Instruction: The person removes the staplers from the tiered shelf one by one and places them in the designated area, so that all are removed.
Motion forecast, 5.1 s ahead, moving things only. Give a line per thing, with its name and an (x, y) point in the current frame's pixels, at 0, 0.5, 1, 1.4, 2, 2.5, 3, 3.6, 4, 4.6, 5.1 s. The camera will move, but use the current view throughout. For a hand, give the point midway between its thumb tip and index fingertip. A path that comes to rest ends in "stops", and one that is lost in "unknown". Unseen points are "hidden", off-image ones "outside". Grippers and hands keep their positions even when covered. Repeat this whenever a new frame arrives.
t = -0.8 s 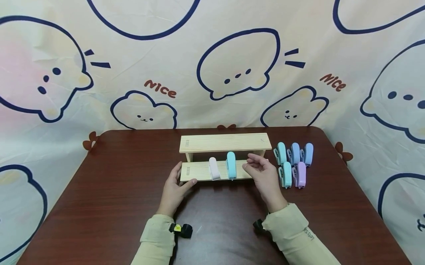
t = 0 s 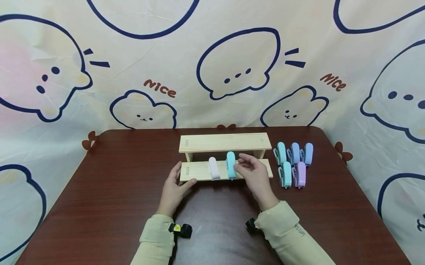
turquoise stapler: (231, 165) (231, 165) (231, 164) (231, 165) (236, 166) (242, 166) (249, 168) (260, 167) (267, 168) (274, 171) (281, 174)
right hand: (232, 160) (228, 159) (226, 158) (226, 158) (231, 159) (238, 159) (246, 159) (257, 159) (264, 159) (270, 164) (277, 168)

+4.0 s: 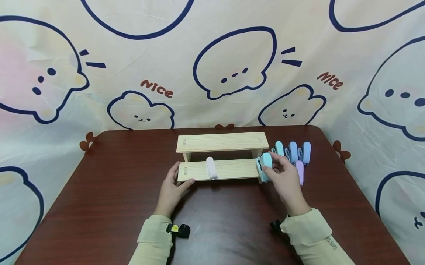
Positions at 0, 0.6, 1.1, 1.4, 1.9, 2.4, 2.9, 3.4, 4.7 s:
turquoise stapler: (265, 167) (272, 171) (279, 173) (283, 175) (292, 174) (299, 174) (307, 175) (313, 173) (312, 173)
right hand: (261, 159) (268, 164) (275, 167) (280, 168) (290, 167) (297, 167) (305, 167) (312, 167) (309, 166)

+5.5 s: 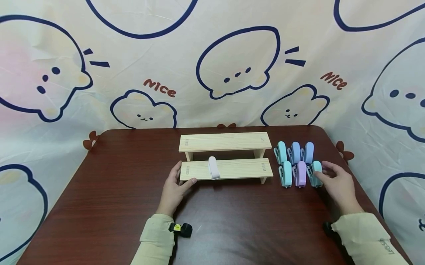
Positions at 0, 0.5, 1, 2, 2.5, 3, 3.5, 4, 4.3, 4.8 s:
right hand: (315, 165) (318, 162) (312, 160) (285, 154) (268, 152) (254, 156) (240, 160) (229, 161) (224, 162) (218, 162)

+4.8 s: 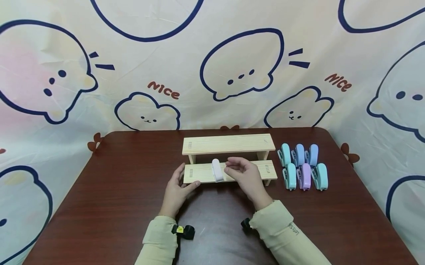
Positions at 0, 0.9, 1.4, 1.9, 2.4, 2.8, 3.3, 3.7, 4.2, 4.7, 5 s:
small pale pink stapler: (217, 170) (216, 169) (217, 169) (220, 169) (230, 170) (241, 166) (251, 163) (262, 159) (284, 154) (299, 154) (312, 154)
right hand: (222, 165) (211, 164) (211, 165) (214, 165) (225, 164) (237, 159) (248, 156) (260, 152) (281, 146) (298, 145) (311, 145)

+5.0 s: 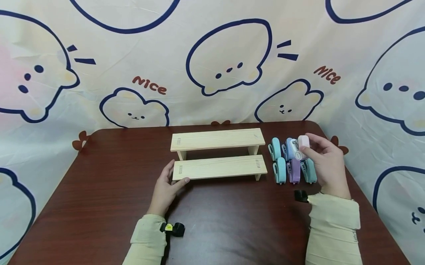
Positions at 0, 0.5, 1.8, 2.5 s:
small pale pink stapler: (301, 147) (315, 151) (325, 166) (322, 167)
right hand: (300, 139) (313, 143) (324, 159) (320, 159)

